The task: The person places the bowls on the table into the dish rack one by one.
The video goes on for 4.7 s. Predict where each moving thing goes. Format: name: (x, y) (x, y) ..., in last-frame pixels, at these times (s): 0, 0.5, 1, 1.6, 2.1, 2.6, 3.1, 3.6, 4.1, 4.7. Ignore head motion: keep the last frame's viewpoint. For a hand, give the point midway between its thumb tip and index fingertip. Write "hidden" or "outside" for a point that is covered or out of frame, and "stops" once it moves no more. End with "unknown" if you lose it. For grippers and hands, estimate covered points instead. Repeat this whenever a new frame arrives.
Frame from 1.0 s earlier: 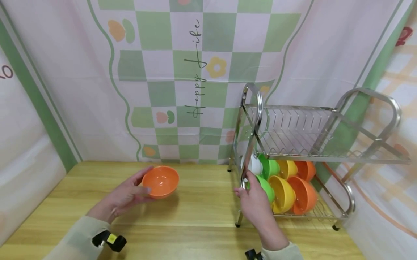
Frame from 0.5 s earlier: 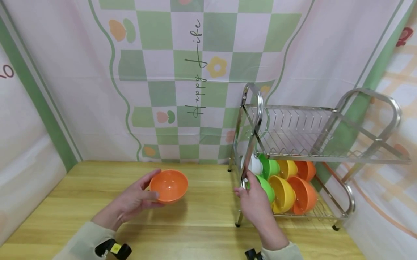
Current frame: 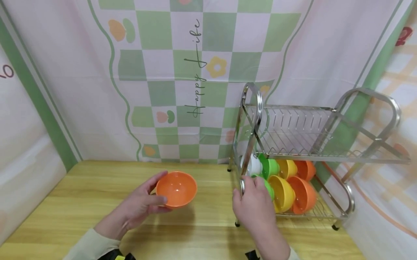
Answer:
orange plastic bowl: (177, 190) (185, 194) (191, 196) (195, 199) (196, 199) (199, 198) (227, 196) (289, 189) (325, 184) (336, 190)
left hand: (177, 186) (184, 190) (191, 191) (195, 193) (196, 193) (199, 193) (209, 190) (229, 187) (244, 184) (249, 183)
right hand: (246, 183) (226, 182) (223, 182) (220, 184) (221, 185) (224, 184) (252, 181) (317, 177) (352, 173) (367, 174)

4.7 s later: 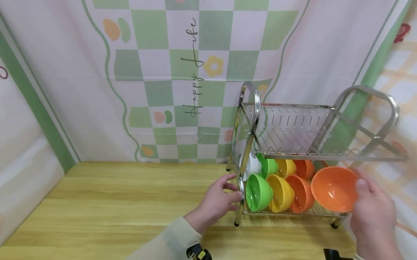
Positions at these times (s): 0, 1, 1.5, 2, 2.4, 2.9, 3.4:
orange plastic bowl: (336, 189) (321, 191) (316, 192) stops
right hand: (366, 172) (332, 172) (326, 174) (324, 175) (330, 175) (332, 173) (327, 171)

